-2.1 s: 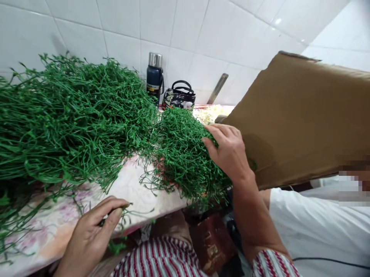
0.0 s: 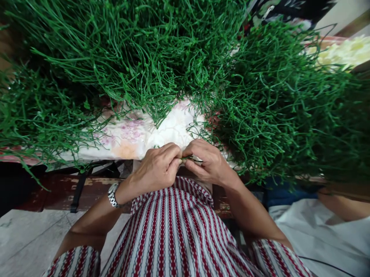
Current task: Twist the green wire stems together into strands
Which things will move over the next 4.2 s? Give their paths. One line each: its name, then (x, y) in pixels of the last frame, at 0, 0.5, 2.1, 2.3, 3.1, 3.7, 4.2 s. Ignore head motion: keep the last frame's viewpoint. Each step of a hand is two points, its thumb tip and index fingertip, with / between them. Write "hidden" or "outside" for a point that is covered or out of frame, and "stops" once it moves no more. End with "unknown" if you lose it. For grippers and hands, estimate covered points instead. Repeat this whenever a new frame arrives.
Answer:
bunch of green wire stems: (184, 159) (178, 175) (165, 150) (171, 150) (172, 158) (153, 168) (161, 156)
left hand: (178, 159)/(180, 163) (175, 173)/(171, 180) (168, 148)/(166, 150) (171, 148)/(172, 150) (171, 156)/(169, 159) (154, 141)/(151, 145) (164, 142)/(164, 138)
right hand: (184, 160)/(184, 159) (181, 173)/(181, 177) unknown

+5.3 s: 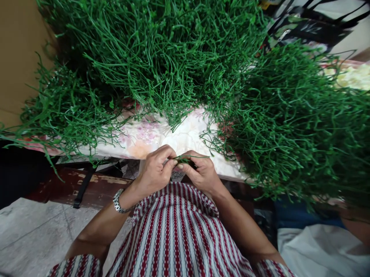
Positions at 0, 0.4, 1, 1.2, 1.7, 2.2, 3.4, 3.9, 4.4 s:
bunch of green wire stems: (182, 159) (179, 162) (184, 193) (189, 214) (198, 210) (190, 171) (196, 167) (190, 162) (181, 156)
left hand: (174, 160)/(174, 164) (173, 161)/(174, 164) (178, 185)/(175, 194) (181, 203)/(180, 215) (193, 194)/(187, 204) (180, 169)/(183, 176) (183, 165)/(188, 171) unknown
right hand: (179, 164)/(177, 164) (179, 164)/(179, 166) (191, 189)/(194, 194) (199, 209)/(203, 214) (206, 200)/(216, 211) (190, 175)/(199, 179) (190, 167)/(193, 176) (228, 226)/(227, 239) outside

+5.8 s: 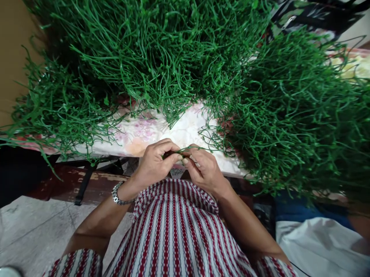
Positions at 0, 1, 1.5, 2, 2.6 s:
bunch of green wire stems: (183, 152) (195, 200) (177, 171) (171, 158) (169, 163)
left hand: (180, 155)/(180, 158) (174, 195)/(172, 203) (166, 169)/(167, 173) (178, 163)/(175, 162) (173, 155)/(169, 160)
right hand: (183, 159)/(180, 158) (183, 198)/(189, 202) (194, 174)/(194, 178) (174, 167)/(175, 167) (175, 170)/(174, 174)

